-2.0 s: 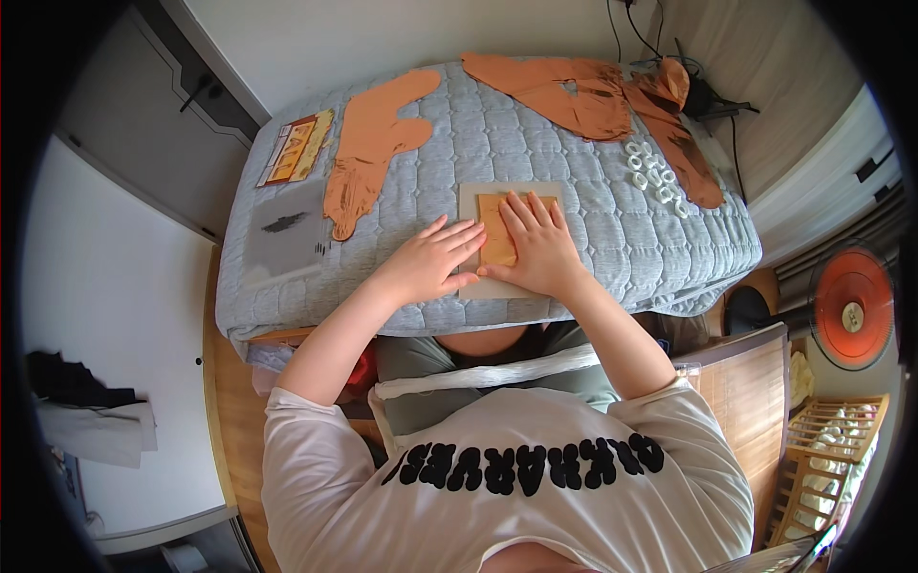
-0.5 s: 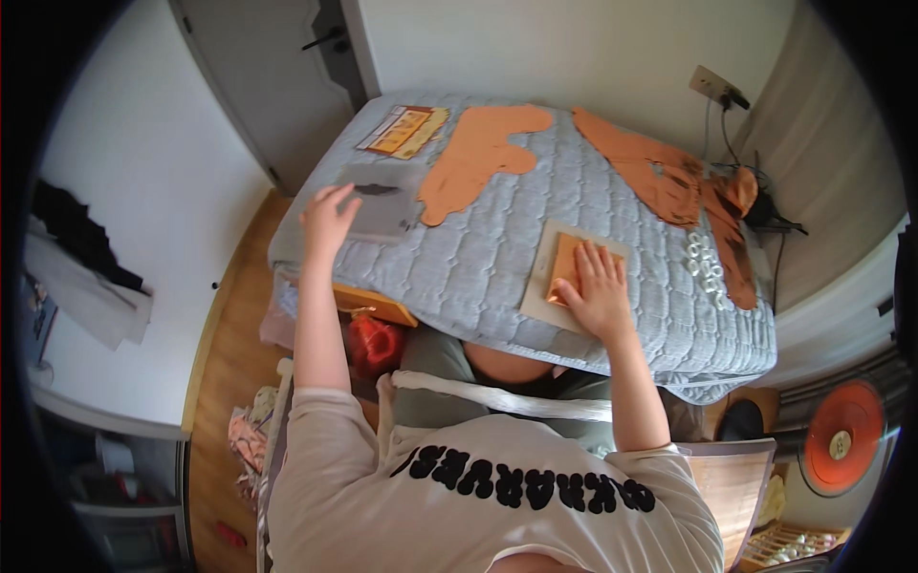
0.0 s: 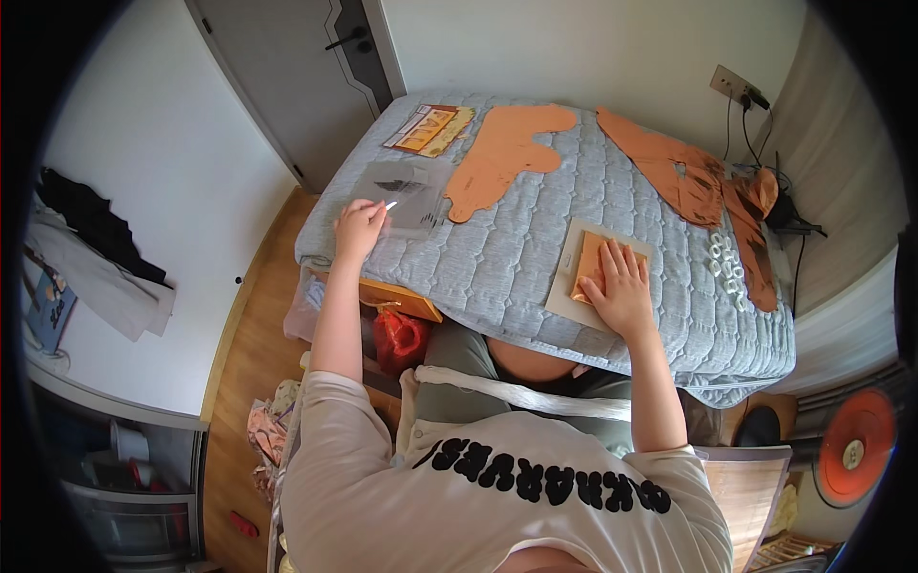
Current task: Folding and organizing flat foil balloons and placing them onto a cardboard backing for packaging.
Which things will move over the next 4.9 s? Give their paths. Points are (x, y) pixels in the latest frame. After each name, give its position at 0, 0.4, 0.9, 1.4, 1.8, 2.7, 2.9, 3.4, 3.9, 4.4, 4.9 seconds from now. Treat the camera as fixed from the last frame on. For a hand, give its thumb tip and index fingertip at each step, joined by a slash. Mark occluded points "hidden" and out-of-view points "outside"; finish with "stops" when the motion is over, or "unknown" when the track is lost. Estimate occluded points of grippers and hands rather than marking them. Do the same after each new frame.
folded copper foil balloon: (600, 269) (600, 269) (600, 269) (603, 268) (619, 243) (620, 245) (619, 246) (622, 254) (620, 254) (622, 268) (625, 257)
grey cardboard backing: (597, 275) (597, 275) (597, 275) (601, 275) (615, 250) (614, 250) (615, 250) (620, 260) stops
clear plastic bag with black print: (399, 199) (411, 197) (476, 230) (505, 251) (524, 260) (537, 243) (536, 236) (541, 245) (543, 251) (551, 249) (557, 236)
left hand: (386, 211)/(383, 205) (404, 179)/(404, 176) (508, 266)/(492, 240) (531, 283)/(544, 254) (566, 289)/(564, 241) (572, 282)/(570, 224) (573, 281)/(573, 213) (566, 282)/(563, 229) (559, 273)/(561, 239) (581, 269)/(578, 235) (581, 257)/(585, 227)
right hand: (586, 280)/(608, 244) (583, 282)/(610, 247) (575, 289)/(609, 246) (567, 297)/(611, 243) (582, 262)/(631, 225) (581, 264)/(630, 225) (582, 265)/(629, 224) (581, 279)/(630, 233) (594, 261)/(627, 233) (598, 277)/(627, 242) (596, 264)/(627, 232)

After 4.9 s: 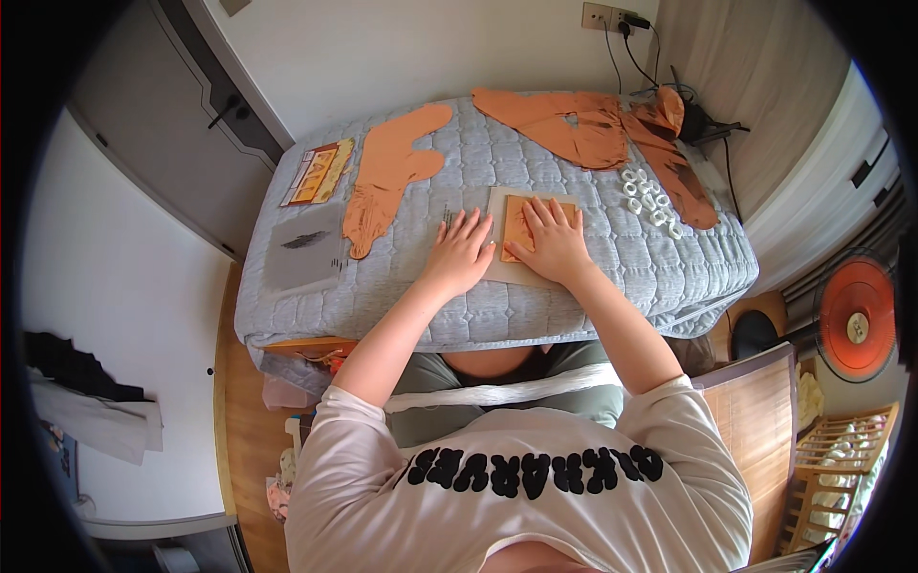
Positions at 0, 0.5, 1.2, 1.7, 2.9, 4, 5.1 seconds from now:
folded copper foil balloon: (536, 229) (530, 230) (527, 229) (517, 230) (514, 230) (509, 230) (497, 230)
grey cardboard backing: (534, 236) (528, 236) (525, 235) (518, 236) (514, 240) (506, 239) (487, 241)
right hand: (509, 246)/(531, 203) (502, 246)/(523, 203) (511, 236)/(524, 203) (499, 240)/(511, 205) (528, 220)/(541, 189) (527, 265)/(533, 203) (519, 266)/(523, 229)

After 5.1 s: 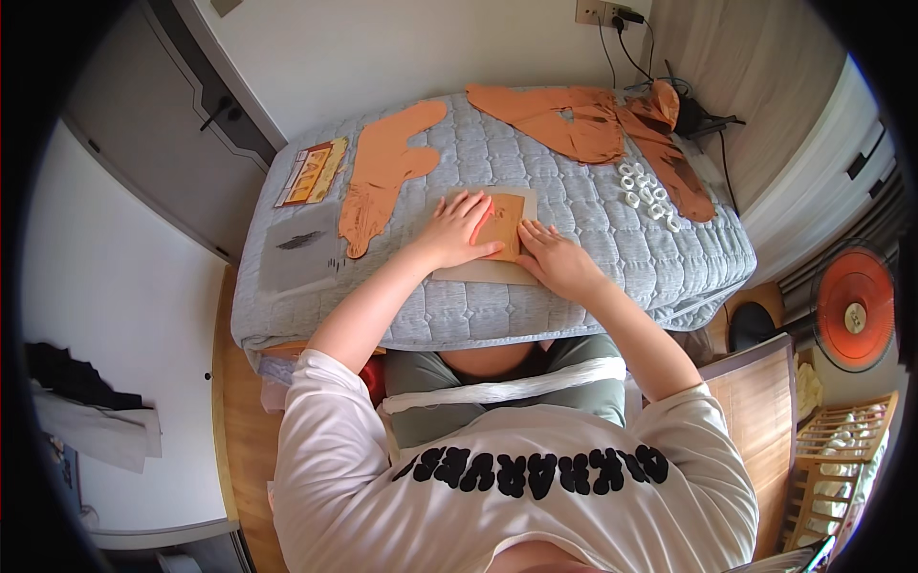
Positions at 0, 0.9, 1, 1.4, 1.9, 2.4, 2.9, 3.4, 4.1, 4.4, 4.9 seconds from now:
folded copper foil balloon: (495, 226) (493, 237) (493, 237) (495, 239) (478, 237) (457, 240) (450, 242) (486, 238) (514, 245) stops
grey cardboard backing: (485, 238) (489, 247) (489, 247) (488, 248) (478, 247) (459, 250) (452, 252) (488, 247) (508, 249) stops
strip of clear tape: hidden hidden hidden hidden hidden hidden hidden hidden (703, 167) (671, 193) (576, 272)
right hand: (518, 262)/(522, 225) (518, 259)/(510, 225) (516, 261)/(507, 225) (522, 267)/(522, 228) (510, 266)/(509, 231) (506, 267)/(499, 250) (507, 272)/(499, 256) (659, 246)/(658, 239) (707, 170)/(709, 171) (669, 203)/(667, 195) (595, 287)/(594, 278)

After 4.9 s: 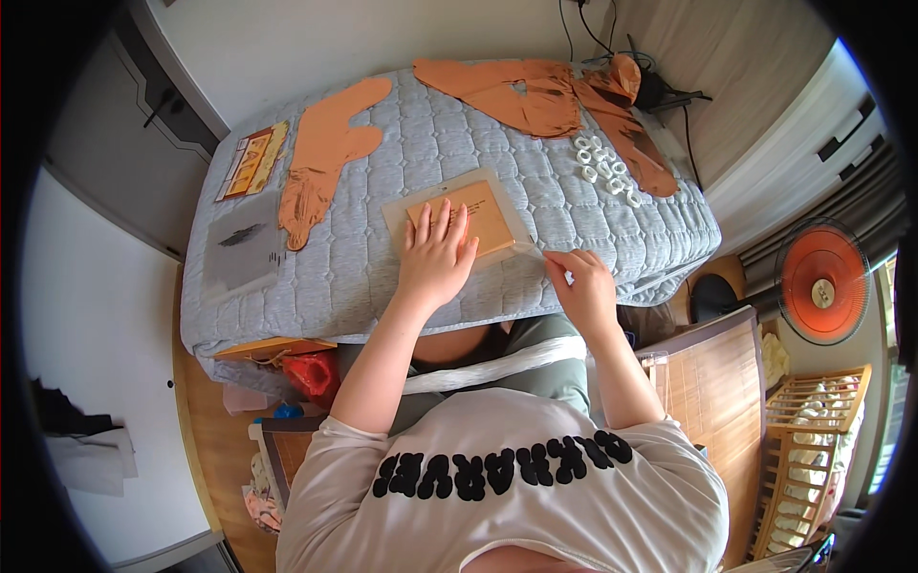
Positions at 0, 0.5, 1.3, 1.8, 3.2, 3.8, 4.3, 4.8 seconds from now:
strip of clear tape: (531, 252) (533, 252) (636, 173) (662, 141) hidden hidden hidden hidden
right hand: (551, 267)/(550, 257) (551, 276)/(548, 269) (652, 183)/(654, 178) (668, 150)/(669, 147) (607, 216)/(607, 210) (555, 257)/(557, 252) (518, 251)/(520, 245) (503, 272)/(510, 256)

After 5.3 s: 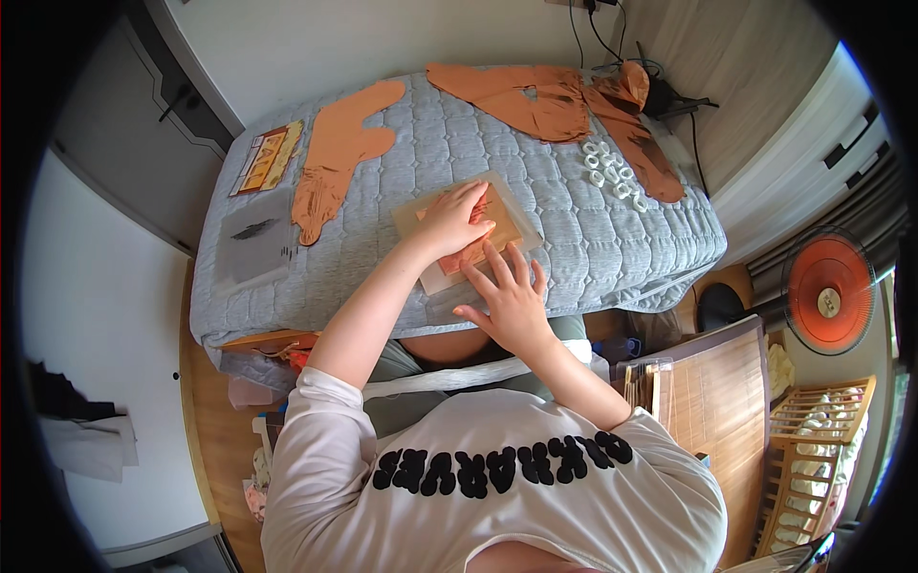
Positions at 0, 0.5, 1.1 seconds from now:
left hand: (490, 223)/(483, 183) (493, 225)/(484, 188) (502, 238)/(486, 189)
right hand: (458, 309)/(466, 264) (452, 309)/(462, 265) (515, 274)/(513, 248)

